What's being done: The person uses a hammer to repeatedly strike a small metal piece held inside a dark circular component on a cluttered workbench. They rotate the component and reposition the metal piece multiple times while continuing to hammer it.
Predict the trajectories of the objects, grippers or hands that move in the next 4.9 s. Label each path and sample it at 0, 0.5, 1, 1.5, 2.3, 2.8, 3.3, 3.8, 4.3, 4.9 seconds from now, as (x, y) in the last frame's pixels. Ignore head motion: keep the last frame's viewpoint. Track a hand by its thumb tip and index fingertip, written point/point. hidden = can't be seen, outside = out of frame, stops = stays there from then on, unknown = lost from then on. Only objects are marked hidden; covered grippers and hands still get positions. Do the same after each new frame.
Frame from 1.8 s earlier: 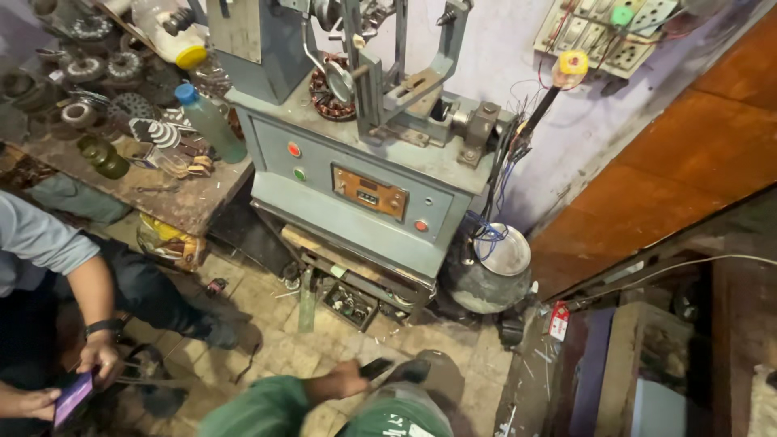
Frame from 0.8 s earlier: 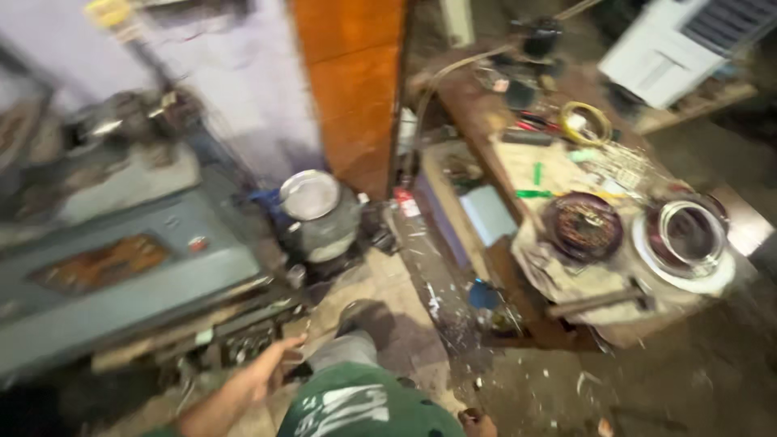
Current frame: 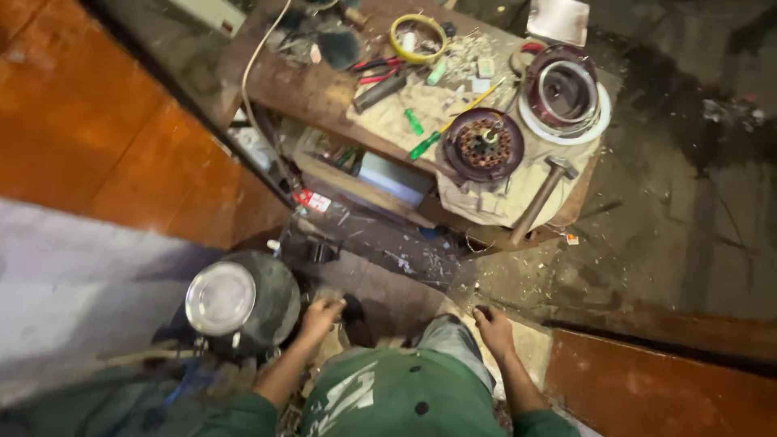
maroon fan motor housing with copper stator and shaft: (483, 146) (483, 146) (483, 146) (484, 131) (482, 131) (484, 134) (481, 129) (470, 123) (487, 139) (494, 131)
left hand: (346, 304)/(342, 303) (442, 331)/(454, 307) (417, 228)/(409, 217) (407, 212)/(406, 203) (392, 209)/(392, 205) (390, 209)/(391, 207) (387, 208)/(387, 205) (423, 148)/(443, 166) (447, 154)/(467, 172) (480, 152)/(474, 129)
right hand: (472, 306)/(474, 303) (496, 309)/(500, 310) (501, 237)/(501, 233) (481, 142)/(502, 132) (482, 150)/(500, 150) (483, 151)/(501, 150) (492, 127)/(499, 142) (523, 121)/(507, 142) (508, 125)/(511, 143) (532, 147)/(545, 149)

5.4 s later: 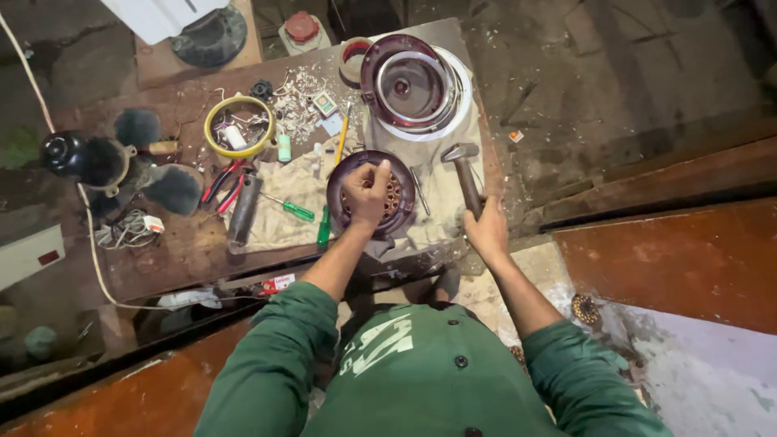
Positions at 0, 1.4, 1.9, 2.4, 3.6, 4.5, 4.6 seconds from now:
hammer with dark wooden handle: (467, 185) (439, 243) (455, 233) (448, 232) (516, 215) (467, 228) (491, 214)
left hand: (387, 163)/(382, 183) (394, 153)/(386, 177) (388, 154)/(380, 177) (381, 154)/(369, 177) (378, 145)/(368, 175) (356, 129)/(356, 159) (351, 124)/(351, 156)
right hand: (467, 212)/(485, 199) (452, 271)/(461, 238) (460, 266)/(471, 232) (457, 265)/(465, 231) (499, 264)/(515, 227) (470, 267)/(481, 232) (491, 259)/(506, 220)

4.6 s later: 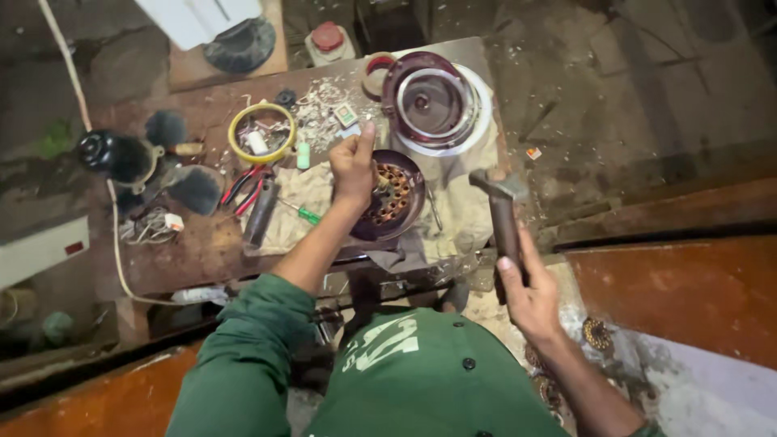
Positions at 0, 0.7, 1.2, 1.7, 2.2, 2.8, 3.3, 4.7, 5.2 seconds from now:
maroon fan motor housing with copper stator and shaft: (384, 194) (381, 199) (388, 201) (356, 157) (338, 160) (371, 212) (345, 232) (325, 266) (256, 328)
hammer with dark wooden handle: (504, 221) (574, 256) (514, 234) (525, 221) (480, 204) (484, 213) stops
left hand: (370, 129)/(369, 160) (397, 143)/(384, 174) (405, 142)/(396, 173) (291, 75)/(303, 112) (213, 83)/(240, 123) (231, 139)/(260, 177) (293, 188)/(288, 182) (195, 248)/(226, 284) (236, 318)/(245, 346)
right hand: (503, 267)/(520, 229) (529, 292)/(541, 257) (500, 270)/(513, 238) (518, 255)/(535, 224) (479, 231)/(496, 211) (392, 211)/(354, 200) (376, 261)/(375, 176) (352, 267)/(317, 262) (392, 182)/(388, 167)

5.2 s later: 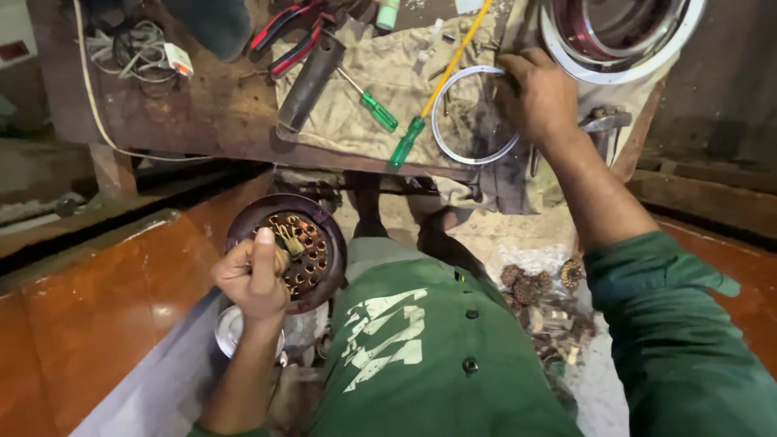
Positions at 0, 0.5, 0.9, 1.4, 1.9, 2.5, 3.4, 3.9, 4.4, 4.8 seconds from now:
maroon fan motor housing with copper stator and shaft: (287, 252) (281, 234) (298, 234) (311, 239) (257, 282) (248, 297) (459, 182) (504, 144) (505, 143) (490, 148)
hammer with dark wooden handle: (603, 140) (603, 140) (603, 140) (603, 140) (603, 140) (603, 140) (600, 165) (740, 284) (732, 364) (583, 238)
thin silver ring with yellow underside: (477, 115) (493, 129) (704, 222) (684, 286) (337, 52) (264, 22) (252, 18) stops
left hand: (261, 234)/(271, 272) (253, 215)/(264, 254) (270, 197)/(275, 241) (285, 199)/(292, 239) (234, 254)/(249, 287) (217, 288)/(232, 297) (465, 102)/(434, 150) (570, 78)/(517, 114) (583, 86)/(538, 119) (552, 73)/(517, 109)
right hand: (499, 88)/(503, 63) (549, 106)/(553, 89) (699, 283)/(725, 310) (731, 301)/(763, 324) (418, 64)/(423, 55) (333, 17)/(334, 11) (587, 174)/(612, 166) (662, 296)/(686, 263) (651, 342)/(661, 316) (556, 253)/(584, 225)

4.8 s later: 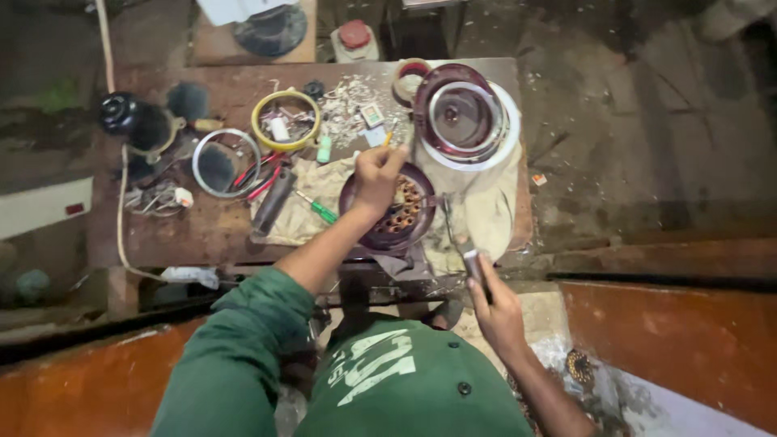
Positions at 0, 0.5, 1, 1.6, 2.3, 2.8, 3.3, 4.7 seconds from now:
hammer with dark wooden handle: (467, 252) (487, 223) (487, 223) (487, 223) (487, 223) (496, 221) (496, 220) (482, 259)
thin metal punch: (447, 216) (450, 219) (466, 195) (478, 191) (478, 191) (478, 191) hidden hidden
left hand: (408, 151)/(397, 177) (421, 172)/(405, 195) (414, 169)/(402, 192) (338, 179)/(351, 182) (392, 225)/(405, 196) (410, 224)/(412, 208) (412, 207)/(408, 207) (401, 166)/(426, 176)
right hand: (469, 279)/(482, 252) (451, 210)/(461, 208) (454, 203)/(463, 193) (420, 217)/(427, 200) (407, 232)/(404, 219) (489, 238)/(508, 221) (489, 243)/(510, 229) (495, 301)/(502, 263)

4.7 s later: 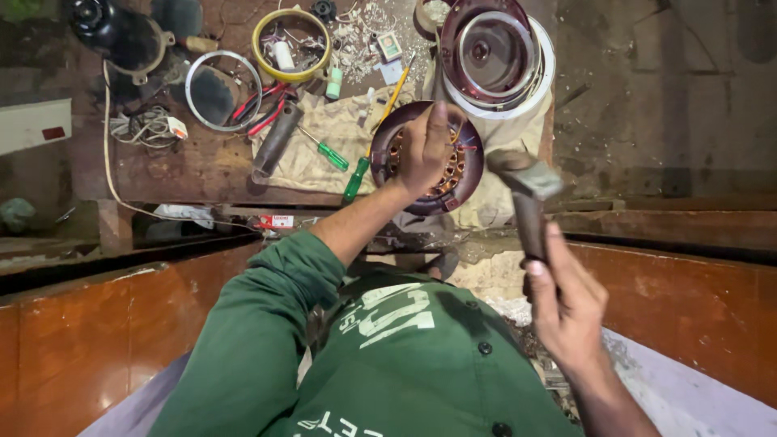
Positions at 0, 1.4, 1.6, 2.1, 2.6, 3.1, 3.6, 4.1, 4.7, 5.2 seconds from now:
maroon fan motor housing with copper stator and shaft: (427, 158) (424, 157) (425, 158) (419, 163) (415, 166) (415, 168) (425, 165) (425, 174) (419, 168) (418, 167)
hammer with dark wooden handle: (529, 218) (525, 201) (533, 198) (499, 209) (484, 212) (483, 215) (479, 205) (524, 215) (479, 205) (537, 209)
left hand: (438, 107)/(461, 121) (443, 107)/(463, 108) (432, 106)/(453, 113) (422, 138)/(432, 136) (431, 170)/(425, 151) (431, 167)/(427, 155) (442, 171)/(440, 159) (442, 176)/(437, 165) (439, 173)/(434, 161) (436, 171)/(430, 158)
right hand: (530, 263)/(543, 224) (534, 254)/(547, 212) (536, 251)/(554, 211) (502, 249)/(515, 216) (491, 248)/(503, 218) (485, 246)/(496, 218) (499, 250)/(512, 214) (530, 266)/(546, 226) (504, 249)/(517, 211) (522, 247)/(538, 209)

